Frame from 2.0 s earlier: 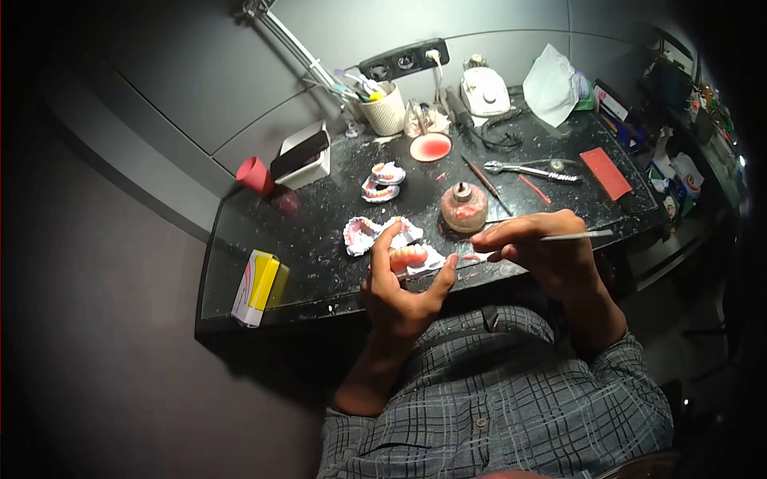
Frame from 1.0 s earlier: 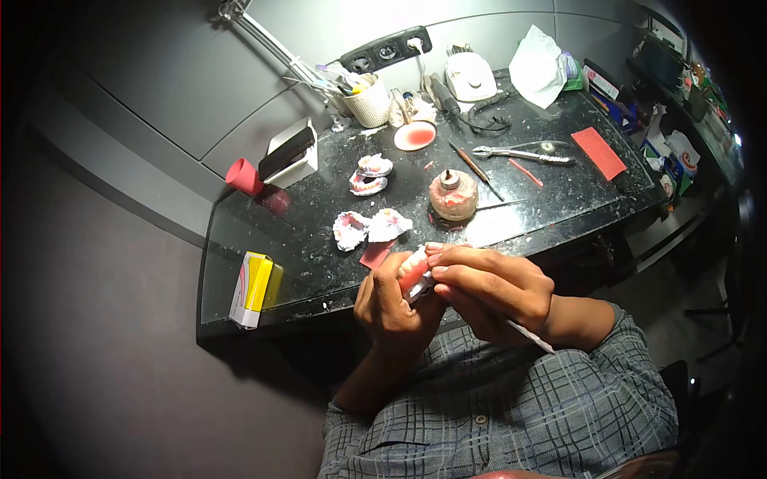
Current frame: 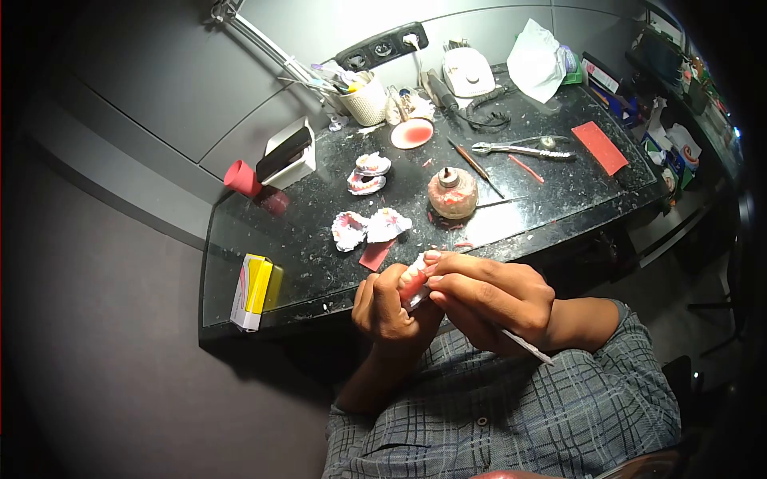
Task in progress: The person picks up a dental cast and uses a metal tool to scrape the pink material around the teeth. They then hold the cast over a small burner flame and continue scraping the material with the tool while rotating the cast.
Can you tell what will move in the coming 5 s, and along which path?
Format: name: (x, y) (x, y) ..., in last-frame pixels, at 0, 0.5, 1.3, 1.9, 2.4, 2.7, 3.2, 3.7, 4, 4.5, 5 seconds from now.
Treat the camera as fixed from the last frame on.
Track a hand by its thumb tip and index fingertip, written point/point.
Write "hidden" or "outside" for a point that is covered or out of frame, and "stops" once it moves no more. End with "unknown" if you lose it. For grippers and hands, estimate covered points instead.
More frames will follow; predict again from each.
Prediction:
white dental cast with pink wax and teeth: (415, 285) (415, 289) (417, 295) (421, 299) (425, 303) (425, 306) (427, 311) (418, 310) stops
metal wax carving tool: (491, 323) (496, 323) (506, 317) (515, 311) (519, 300) (520, 297) (525, 291) (528, 241) (500, 267) (504, 277) (503, 273)
left hand: (448, 275)/(405, 266) (455, 283)/(407, 272) (456, 292)/(402, 273) (460, 293)/(412, 276) (465, 304)/(423, 284) (464, 312)/(424, 287) (468, 327)/(435, 296) (456, 337)/(421, 298) (458, 298)/(414, 290) (458, 300)/(412, 293) (458, 305)/(413, 294)
right hand: (441, 296)/(442, 272) (441, 299)/(445, 279) (448, 300)/(449, 282) (457, 300)/(455, 288) (462, 304)/(459, 288) (464, 304)/(460, 289) (467, 307)/(464, 293) (483, 254)/(474, 249) (458, 288)/(448, 277) (457, 292)/(449, 283) (459, 293)/(451, 287)

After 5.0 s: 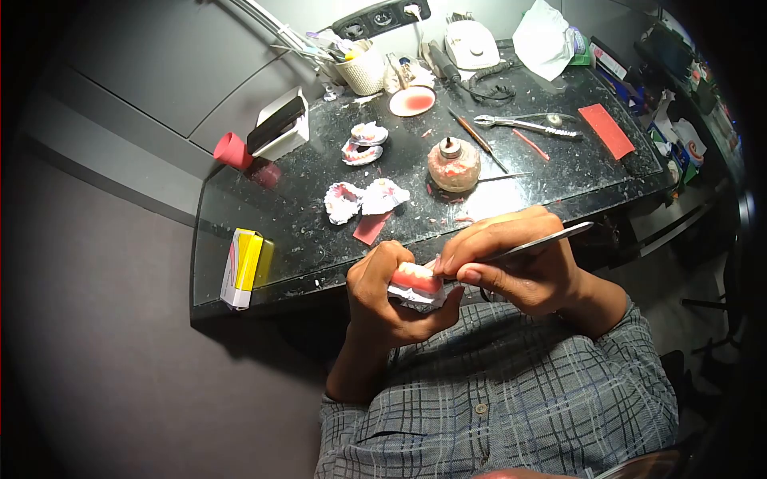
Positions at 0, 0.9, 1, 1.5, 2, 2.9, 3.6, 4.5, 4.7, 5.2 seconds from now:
white dental cast with pink wax and teeth: (416, 285) (415, 292) (415, 292) (415, 296) (415, 301) (415, 316) (413, 277) (412, 281) (412, 285) (408, 296)
metal wax carving tool: (512, 251) (506, 247) (506, 247) (502, 244) (499, 246) (508, 267) (515, 279) (506, 293) stops
left hand: (460, 284)/(412, 270) (457, 298)/(415, 278) (456, 299)/(415, 279) (456, 306)/(417, 285) (452, 325)/(416, 293) (426, 353)/(427, 299) (464, 290)/(414, 269) (465, 297)/(410, 274) (465, 301)/(411, 275) (454, 326)/(413, 288)
right hand: (463, 272)/(454, 264) (463, 272)/(454, 268) (465, 273)/(455, 268) (464, 274)/(450, 269) (467, 281)/(455, 276) (463, 302)/(455, 292) (462, 272)/(461, 248) (456, 284)/(447, 269) (455, 288)/(449, 272) (459, 292)/(452, 283)

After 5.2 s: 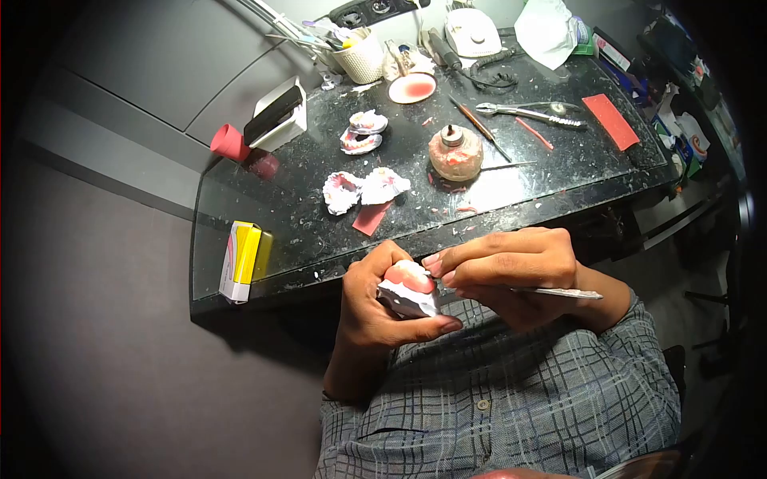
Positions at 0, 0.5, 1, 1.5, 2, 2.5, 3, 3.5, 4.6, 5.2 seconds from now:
white dental cast with pink wax and teeth: (409, 289) (403, 294) (400, 305) (401, 306) (395, 250) (391, 245) (390, 238) (394, 233) (339, 204) (339, 207)
metal wax carving tool: (516, 289) (517, 272) (510, 271) (507, 264) (552, 176) (549, 197) (558, 175) (572, 100) (549, 112) (553, 112)
left hand: (457, 320)/(414, 281) (438, 321)/(408, 283) (382, 331)/(434, 292) (383, 332)/(426, 299) (436, 250)/(393, 234) (420, 236)/(382, 230) (409, 232)/(374, 214) (403, 226)/(382, 204) (305, 179)/(338, 175) (303, 180)/(339, 180)
right hand: (462, 286)/(455, 276) (459, 270)/(455, 259) (458, 292)/(448, 281) (460, 296)/(454, 290) (559, 187)/(525, 193) (539, 223)/(515, 208) (519, 194)/(514, 186) (549, 94)/(540, 91) (523, 114)/(519, 107) (525, 111)/(521, 106)

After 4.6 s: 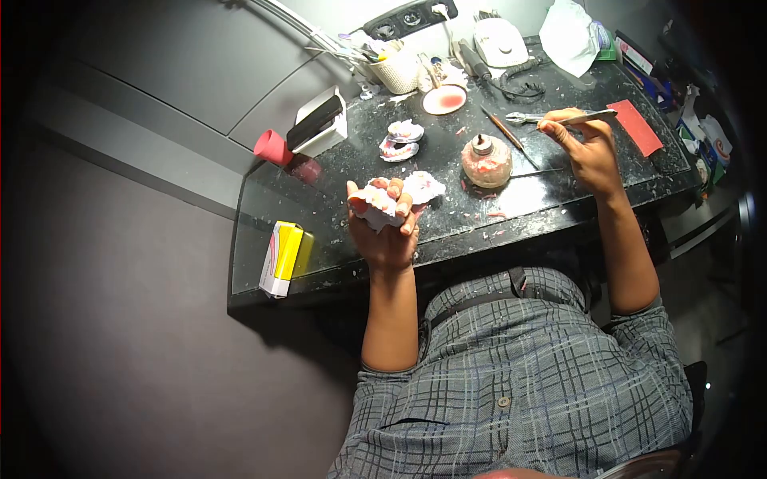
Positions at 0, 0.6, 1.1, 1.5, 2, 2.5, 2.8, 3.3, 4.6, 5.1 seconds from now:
white dental cast with pink wax and teeth: (378, 207) (377, 210) (384, 206) (386, 206) (386, 208) (389, 211) (391, 213) (391, 215) (403, 184) (404, 180)
left hand: (346, 183)/(377, 180) (345, 184)/(378, 185) (345, 183)/(386, 175) (343, 184)/(385, 175) (340, 186)/(378, 177) (335, 188)/(377, 178) (329, 194)/(377, 187) (329, 199)/(378, 198) (387, 196)/(385, 148) (415, 199)/(384, 147)

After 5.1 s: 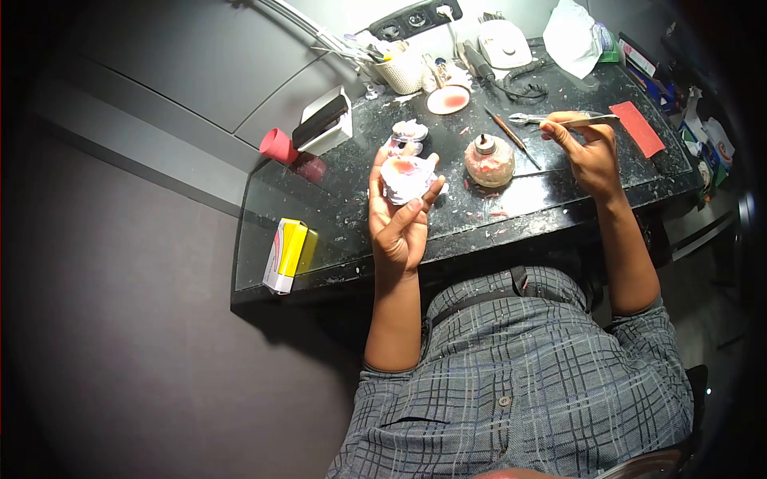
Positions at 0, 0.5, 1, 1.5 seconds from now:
left hand: (418, 197)/(388, 146) (406, 191)/(392, 154) (365, 192)/(399, 155) (392, 200)/(402, 159)

